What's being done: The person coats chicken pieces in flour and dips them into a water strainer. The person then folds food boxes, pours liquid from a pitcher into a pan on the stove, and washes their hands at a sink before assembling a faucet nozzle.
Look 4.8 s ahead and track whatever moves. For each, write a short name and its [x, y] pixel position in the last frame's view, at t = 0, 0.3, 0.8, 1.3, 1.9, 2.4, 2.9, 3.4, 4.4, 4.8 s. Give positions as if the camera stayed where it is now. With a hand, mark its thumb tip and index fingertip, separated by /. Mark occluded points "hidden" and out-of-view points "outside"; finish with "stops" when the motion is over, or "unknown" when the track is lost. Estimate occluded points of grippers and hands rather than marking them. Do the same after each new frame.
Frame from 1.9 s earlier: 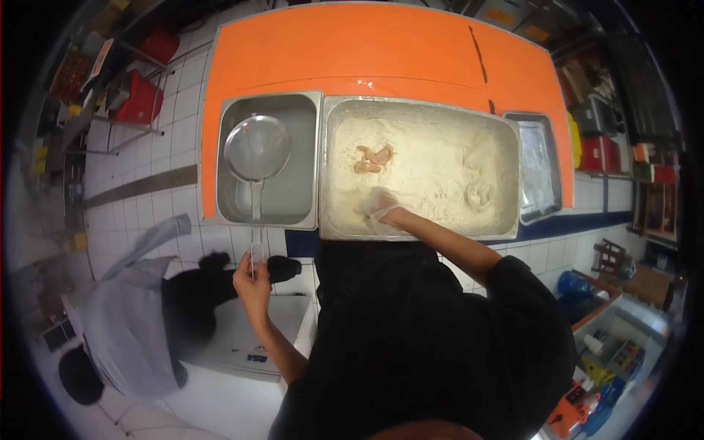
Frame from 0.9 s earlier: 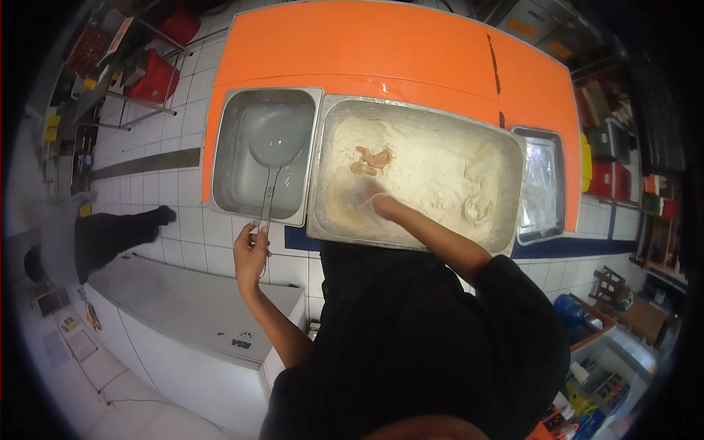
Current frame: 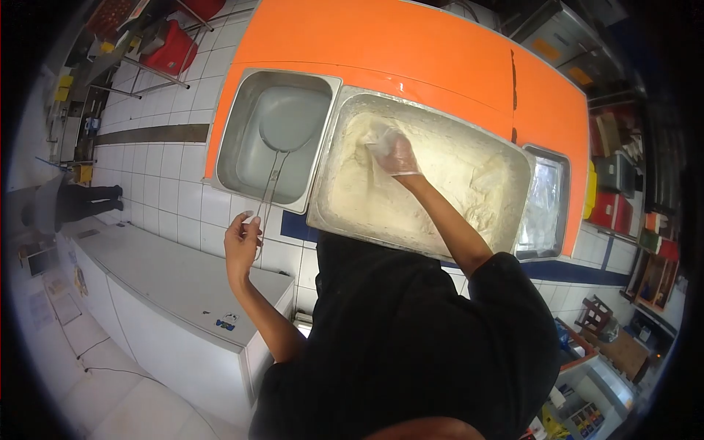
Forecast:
raw chicken piece: [377, 143] [371, 150] [357, 160] [348, 171] [357, 165] [355, 155] [370, 149] stops
raw chicken piece: hidden hidden hidden hidden hidden hidden hidden [361, 180] [391, 166] [391, 166]
left hand: [258, 218]/[253, 213] [255, 221]/[250, 216] [254, 221]/[248, 215] [255, 219]/[249, 214] [257, 219]/[251, 214] [256, 221]/[251, 216] [257, 219]/[252, 214] [260, 224]/[255, 219] [422, 197]/[415, 194] [428, 210]/[427, 206]
right hand: [367, 146]/[374, 134] [352, 181]/[364, 144] [346, 180]/[344, 164] [345, 176]/[341, 165] [348, 172]/[345, 165] [347, 160]/[351, 154] [363, 154]/[367, 150] [360, 200]/[357, 181] [428, 155]/[413, 142] [420, 159]/[410, 146]

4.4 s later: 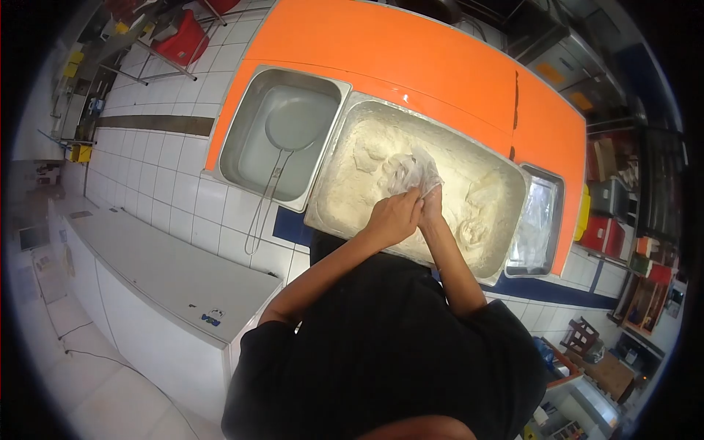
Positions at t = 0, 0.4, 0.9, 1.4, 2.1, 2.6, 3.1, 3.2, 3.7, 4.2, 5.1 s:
raw chicken piece: [368, 154] [368, 154] [368, 154] [362, 159] [364, 162] [389, 145] [391, 145] [391, 145] [391, 145] [391, 145] [373, 152]
raw chicken piece: [392, 174] [392, 174] [392, 174] [392, 174] [392, 174] [392, 174] [392, 174] [363, 156] [364, 145] [357, 148] [357, 158]
left hand: [420, 205]/[414, 201] [426, 217]/[424, 214] [421, 233]/[421, 227] [367, 220]/[362, 215] stops
right hand: [429, 165]/[415, 152] [421, 169]/[411, 156] [421, 153]/[390, 151] [344, 188]/[351, 155] [355, 172]/[359, 152] [380, 142]/[386, 142] [359, 190]/[366, 163] [350, 191]/[356, 163] [356, 156]/[358, 143] [354, 156]/[356, 149] [366, 165]/[364, 155]

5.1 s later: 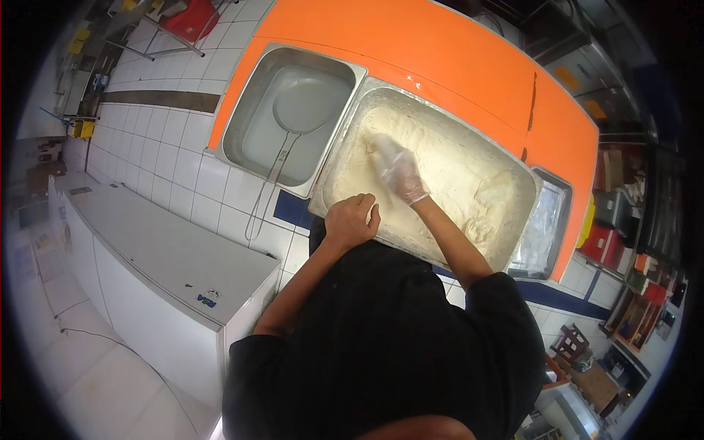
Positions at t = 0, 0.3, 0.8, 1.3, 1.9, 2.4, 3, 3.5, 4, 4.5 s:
raw chicken piece: [385, 141] [382, 143] [392, 135] [395, 136] [393, 146] [397, 130] [397, 130] [397, 130] hidden hidden
raw chicken piece: [368, 146] [373, 160] [373, 160] [373, 160] [373, 160] [373, 160] [373, 160] [373, 160] hidden hidden
large steel pan of flour: [426, 176] [426, 176] [426, 176] [426, 176] [426, 176] [426, 176] [426, 176] [447, 164] [477, 82] [505, 68]
left hand: [376, 206]/[371, 204] [375, 207]/[370, 203] [374, 207]/[370, 203] [374, 207]/[371, 203] [377, 207]/[374, 202] [439, 206]/[443, 200] [461, 237]/[468, 224] [454, 252]/[446, 246] [503, 143]/[498, 139] [561, 230]/[570, 214]
right hand: [377, 154]/[376, 144] [371, 151]/[374, 137] [383, 171]/[388, 143] [359, 160]/[363, 140] [383, 156]/[391, 148] [451, 217]/[442, 213] [463, 290]/[465, 279] [482, 281]/[486, 274] [577, 294]/[577, 264] [555, 281]/[549, 265]

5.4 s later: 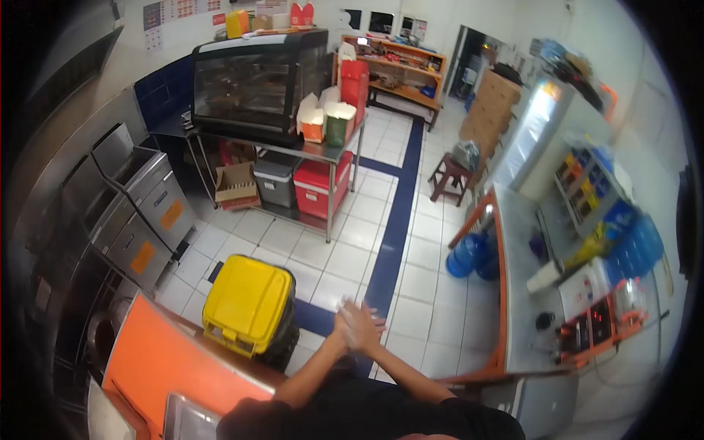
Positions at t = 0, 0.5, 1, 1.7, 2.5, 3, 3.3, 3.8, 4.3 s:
yellow paper food box: [234, 16] hidden hidden [214, 21] [205, 22] [183, 167] [207, 196] [225, 223] [219, 223]
left hand: [338, 301]/[359, 302] [292, 240]/[289, 243] [253, 237]/[251, 243] [219, 212]/[215, 215] [190, 191]/[186, 190] [169, 166]/[178, 161] [194, 192]/[200, 195] [217, 208]/[219, 208] [214, 211]/[216, 213]
right hand: [347, 316]/[346, 300] [318, 222]/[318, 222] [305, 52]/[304, 45] [232, 16]/[242, 3] [226, 11]/[234, 0] [180, 142]/[174, 137] [198, 172]/[194, 172] [249, 187]/[251, 186] [251, 186]/[252, 183]

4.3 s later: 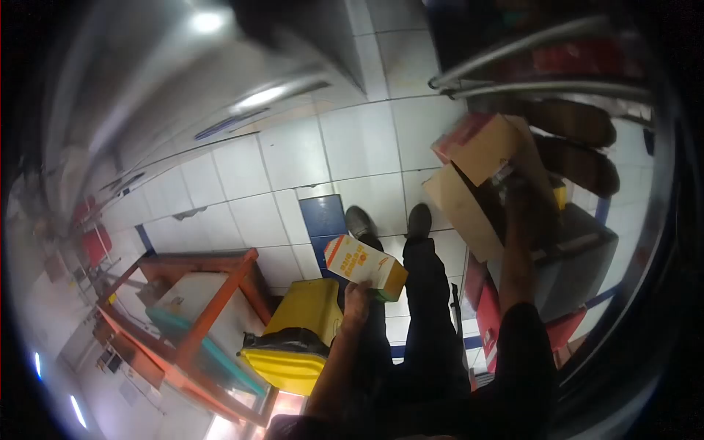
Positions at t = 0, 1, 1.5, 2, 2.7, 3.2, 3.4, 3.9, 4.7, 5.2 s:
yellow paper food box: [366, 267] [81, 306] [58, 285] [45, 229] [47, 237] [49, 223] [45, 213] stops
bundle of sauce sachets: [506, 179] [76, 289] [45, 240] [47, 209] stops
tan frying pan with spatula: hidden [25, 183] [25, 183] [25, 183] [25, 183] [25, 183] [25, 183] [25, 186] hidden [24, 238]
dark cloth: hidden hidden [47, 208] [47, 208] [47, 208] [47, 208] [47, 208] [48, 208] [32, 220] [30, 202]
black two-handled wok with yellow liquid: hidden [33, 202] [33, 202] [33, 202] [33, 202] [33, 202] [33, 202] [33, 202] [33, 202] [39, 188]
left hand: [369, 285]/[373, 278] [90, 316]/[85, 309] [65, 288]/[60, 287] [48, 234]/[45, 229] [46, 237]/[43, 229] [47, 219]/[48, 216] [43, 222]/[43, 219] [46, 208]/[46, 203] [30, 222]/[30, 219] [28, 203]/[28, 200]
right hand: [512, 189]/[520, 184] [77, 283]/[80, 283] [43, 236]/[44, 235] [47, 224]/[49, 219] [30, 220]/[32, 214] [36, 221]/[37, 217] [31, 215]/[34, 212] [30, 211]/[33, 212] [29, 240]/[31, 241] [35, 257]/[37, 258]

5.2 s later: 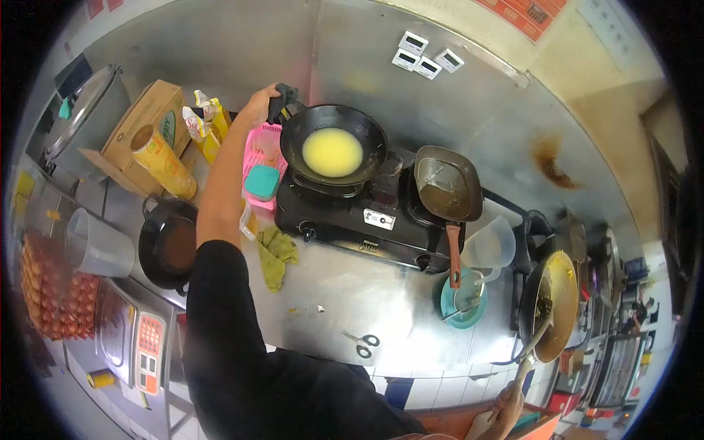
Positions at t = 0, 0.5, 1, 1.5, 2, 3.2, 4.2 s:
tan frying pan with spatula: [552, 306] [525, 298] [483, 254] [448, 218] [414, 204] [412, 207] [353, 152]
dark cloth: [282, 102] [285, 116] [280, 122] [276, 134] [273, 126] [238, 115] [188, 115]
black two-handled wok with yellow liquid: [333, 146] [337, 150] [341, 151] [340, 147] [337, 144] [309, 118] [285, 95]
left hand: [278, 89]/[288, 85] [294, 104]/[285, 107] [285, 113]/[287, 120] [275, 126]/[281, 126] [272, 113]/[277, 120] [245, 102]/[246, 105] [192, 94]/[199, 95]
right hand: [522, 380]/[511, 387] [482, 392]/[465, 401] [451, 369]/[435, 379] [432, 333]/[417, 347] [408, 321]/[398, 335] [406, 319]/[397, 333] [340, 215]/[337, 237]

